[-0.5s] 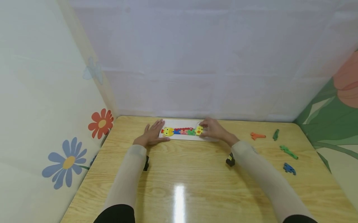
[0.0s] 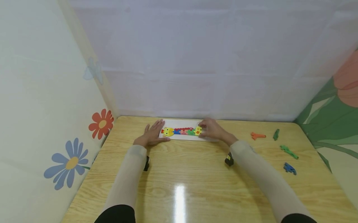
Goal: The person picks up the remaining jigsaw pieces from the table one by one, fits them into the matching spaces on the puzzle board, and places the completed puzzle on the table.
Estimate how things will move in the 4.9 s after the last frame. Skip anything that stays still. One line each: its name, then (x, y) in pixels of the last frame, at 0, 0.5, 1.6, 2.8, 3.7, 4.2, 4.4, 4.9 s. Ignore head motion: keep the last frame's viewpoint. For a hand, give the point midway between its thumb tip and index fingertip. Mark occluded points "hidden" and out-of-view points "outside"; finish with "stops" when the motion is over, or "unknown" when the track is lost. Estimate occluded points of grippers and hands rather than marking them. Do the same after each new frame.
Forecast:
right hand: (193, 131) (192, 131) (192, 132) (191, 132) (196, 130) (200, 131) (202, 131) (208, 132)

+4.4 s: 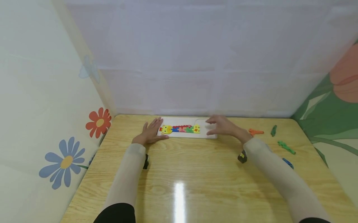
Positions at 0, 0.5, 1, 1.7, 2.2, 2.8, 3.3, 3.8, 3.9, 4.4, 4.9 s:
right hand: (200, 128) (206, 129) (214, 131) (226, 136) (234, 139) (246, 144) (257, 149) (266, 154) (267, 155) (272, 158) (275, 162)

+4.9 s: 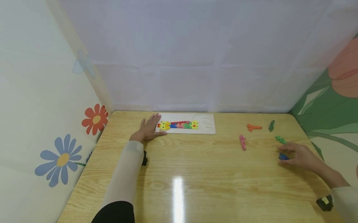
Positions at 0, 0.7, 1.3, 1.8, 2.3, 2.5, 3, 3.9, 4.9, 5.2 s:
blue tail-shaped jigsaw piece: (284, 157) (284, 157) (278, 154) (270, 150) (267, 147) (267, 148) (267, 148) (266, 148) (263, 147) (262, 144)
right hand: (273, 157) (273, 157) (268, 155) (261, 150) (258, 149) (260, 149) (260, 149) (258, 149) (257, 148) (256, 147)

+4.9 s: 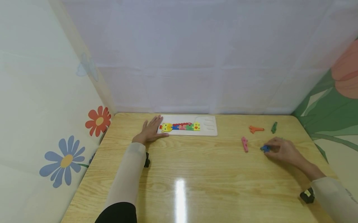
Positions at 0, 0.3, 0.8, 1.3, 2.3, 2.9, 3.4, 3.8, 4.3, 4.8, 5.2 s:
blue tail-shaped jigsaw piece: (266, 149) (264, 146) (262, 143) (259, 138) (247, 131) (240, 129) (234, 128) (230, 127) (224, 125) (219, 123) (215, 121)
right hand: (260, 150) (259, 149) (257, 145) (253, 140) (241, 132) (234, 130) (229, 129) (224, 127) (218, 126) (213, 124) (210, 122)

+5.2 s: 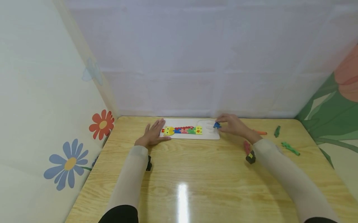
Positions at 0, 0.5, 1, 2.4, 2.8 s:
blue tail-shaped jigsaw piece: (217, 125) (213, 124) (209, 123) (201, 123) (200, 124)
right hand: (211, 126) (207, 124) (203, 123) (195, 123) (194, 124)

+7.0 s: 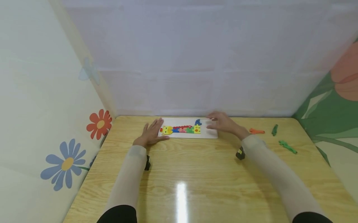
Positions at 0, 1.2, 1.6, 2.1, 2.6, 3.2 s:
right hand: (201, 123) (216, 126) (222, 128) (228, 131) (235, 137) (238, 141)

